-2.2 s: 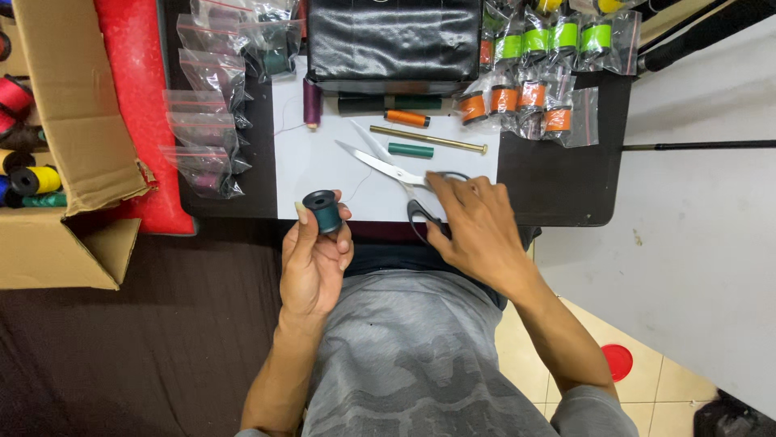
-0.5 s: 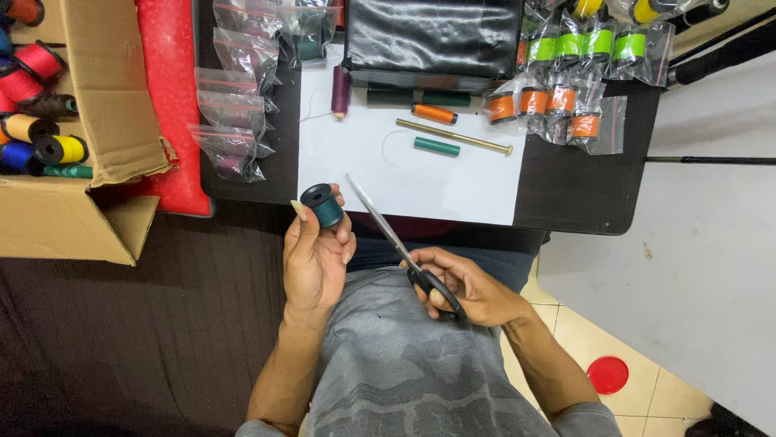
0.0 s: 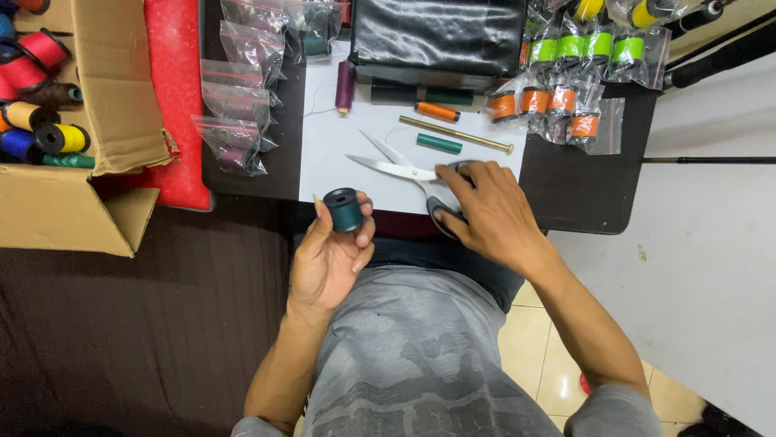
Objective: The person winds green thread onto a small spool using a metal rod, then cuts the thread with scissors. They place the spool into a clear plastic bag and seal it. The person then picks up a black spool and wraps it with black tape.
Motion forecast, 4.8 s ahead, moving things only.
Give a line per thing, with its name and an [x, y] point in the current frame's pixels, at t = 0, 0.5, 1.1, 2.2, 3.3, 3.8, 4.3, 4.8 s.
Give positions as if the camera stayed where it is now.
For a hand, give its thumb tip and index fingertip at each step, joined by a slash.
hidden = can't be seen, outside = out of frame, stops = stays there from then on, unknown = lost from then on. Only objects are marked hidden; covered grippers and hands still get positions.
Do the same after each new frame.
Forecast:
dark green thread spool: [343, 210] [362, 219] [374, 218] [408, 208] [455, 173] stops
left hand: [320, 202]/[364, 195] [338, 211]/[377, 208] [358, 217]/[384, 200] [417, 211]/[408, 191] [372, 171]/[369, 148] outside outside outside
right hand: [445, 211]/[438, 168] [388, 224]/[378, 204] [394, 210]/[388, 214] [407, 210]/[406, 193] [445, 174]/[460, 163] stops

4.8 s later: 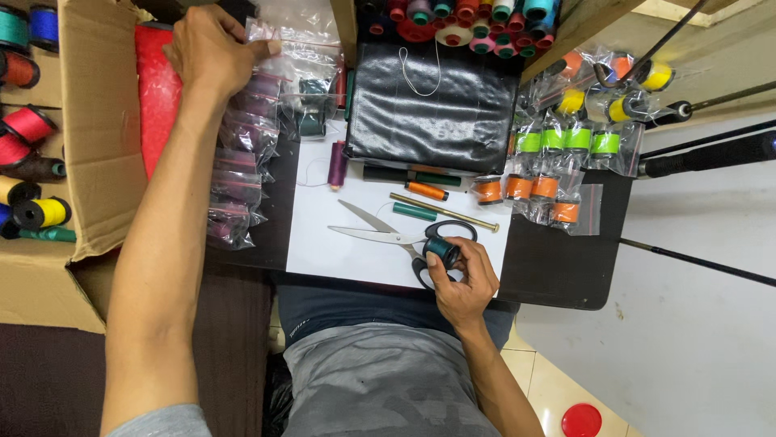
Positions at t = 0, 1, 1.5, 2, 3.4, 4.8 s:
dark green thread spool: [441, 251] [441, 250] [440, 248] [442, 247] [501, 252] [489, 255]
small clear zip bag: [291, 55] hidden hidden hidden [335, 273] [408, 294]
right hand: [431, 254]/[446, 242] [432, 251]/[445, 241] [432, 251]/[445, 241] [432, 248]/[445, 239] [487, 248]/[507, 236] [385, 325]/[388, 307]

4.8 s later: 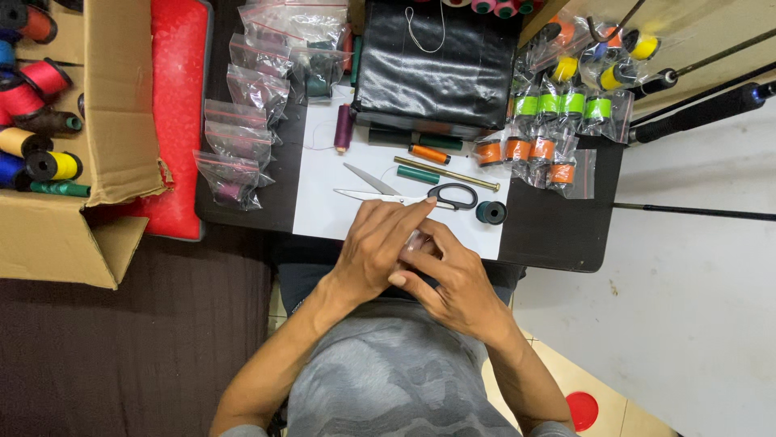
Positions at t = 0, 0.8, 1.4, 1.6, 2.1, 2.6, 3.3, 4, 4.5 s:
dark green thread spool: [490, 212] [490, 212] [490, 212] [490, 212] [488, 214] [435, 235] [435, 240] [419, 231] [416, 226]
small clear zip bag: [415, 242] [409, 249] [349, 251] [364, 260] [377, 255] [395, 248] [407, 240] [408, 235] [410, 228]
left hand: [432, 252]/[432, 202] [412, 245]/[423, 220] [373, 252]/[358, 222] [386, 265]/[367, 229] [405, 262]/[386, 221] [422, 257]/[408, 212] [418, 241]/[417, 205] [420, 231]/[415, 199] [417, 220]/[414, 185]
right hand: [393, 270]/[396, 255] [396, 277]/[398, 240] [487, 216]/[515, 192] [467, 217]/[500, 188] [475, 221]/[495, 191] [429, 249]/[438, 213] [427, 255]/[433, 216] [415, 245]/[428, 214] [422, 234]/[424, 214]

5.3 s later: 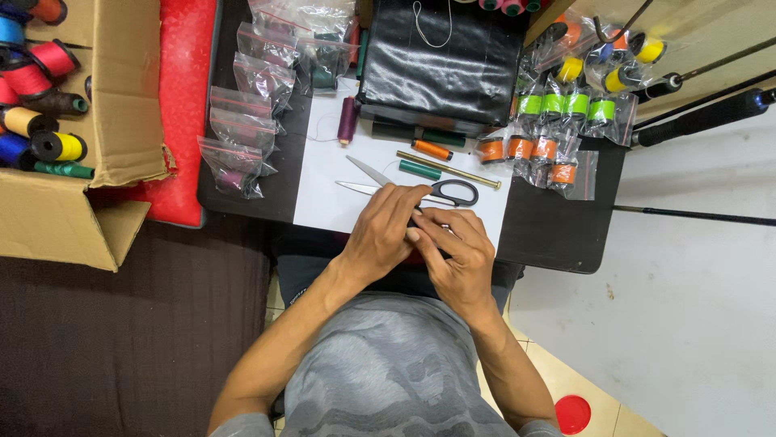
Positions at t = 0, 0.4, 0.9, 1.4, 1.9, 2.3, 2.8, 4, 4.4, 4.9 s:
dark green thread spool: hidden hidden hidden [412, 218] [411, 212] [405, 219] [393, 213] [405, 226] stops
small clear zip bag: [413, 223] [411, 236] [413, 239] [405, 224] [405, 221] [404, 219] [400, 206] [411, 221] [408, 220] [416, 219]
left hand: [432, 219]/[431, 187] [428, 230]/[433, 178] [427, 241]/[439, 174] [408, 203]/[416, 186] [412, 195]/[426, 177] [413, 193]/[428, 176] [406, 189]/[412, 164] [417, 204]/[420, 195] [416, 204]/[419, 197] [409, 198]/[411, 192]
right hand: [413, 227]/[414, 215] [406, 244]/[404, 223] [409, 235]/[402, 221] [430, 209]/[418, 194] [427, 191]/[415, 190] [435, 191]/[420, 197] [407, 205]/[405, 189] [425, 221]/[427, 215] [429, 216]/[434, 197] [443, 207]/[444, 211]

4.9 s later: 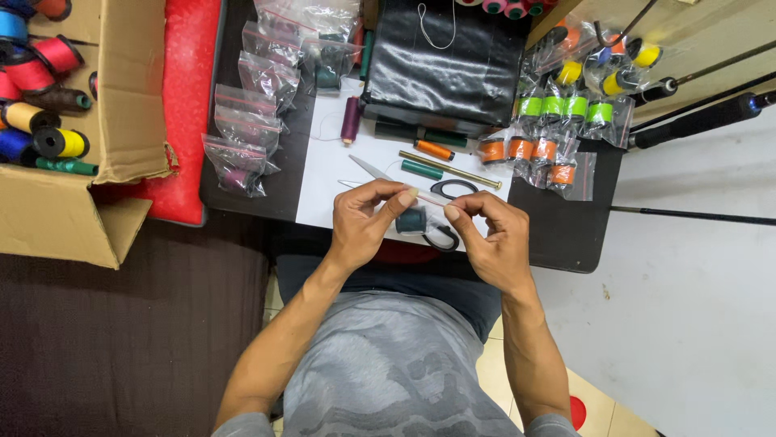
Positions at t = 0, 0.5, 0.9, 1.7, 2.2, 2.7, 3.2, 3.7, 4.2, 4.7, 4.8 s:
dark green thread spool: [411, 220] [420, 227] [417, 229] [410, 232] [398, 213] [358, 230] [329, 122] [318, 108] stops
small clear zip bag: [420, 216] [423, 226] [418, 223] [422, 223] [401, 207] [360, 221] [331, 115] [317, 97] stops
left hand: [413, 195]/[414, 189] [425, 204]/[433, 198] [420, 206]/[424, 204] [411, 199]/[413, 195] [398, 217]/[395, 197] [375, 233]/[371, 207] [325, 214]/[304, 184] [315, 223]/[304, 198] [295, 225]/[295, 206] [74, 37]/[56, 65] [121, 42]/[110, 45]
right hand: [446, 204]/[448, 209] [433, 205]/[433, 202] [427, 210]/[426, 213] [433, 219]/[436, 198] [425, 195]/[419, 191] [374, 206]/[365, 205] [337, 101]/[332, 110] [320, 103]/[313, 71] [321, 189]/[322, 173] [322, 194]/[325, 198] [326, 195]/[329, 200]

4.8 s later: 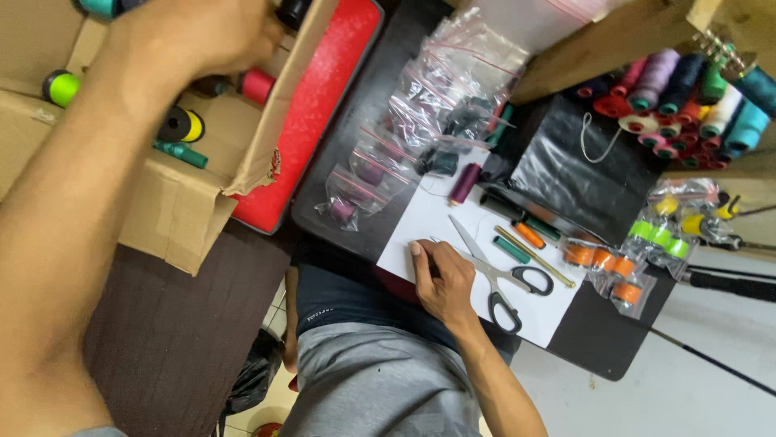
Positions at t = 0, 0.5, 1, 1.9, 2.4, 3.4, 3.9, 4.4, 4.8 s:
black spool: [292, 11] [300, 2] [289, 2] [478, 239] [522, 276] stops
left hand: [271, 29]/[253, 26] [281, 30]/outside [260, 23]/outside [454, 248]/[481, 199] [515, 291]/[524, 253] [502, 270]/[510, 239] [502, 275]/[509, 243] stops
right hand: [417, 247]/[415, 250] [419, 244]/[418, 250] [418, 243]/[416, 247] [434, 248]/[426, 247] [515, 269]/[514, 246] [530, 274]/[527, 253] [522, 276]/[527, 251] [522, 277]/[522, 253] [519, 278]/[522, 254]

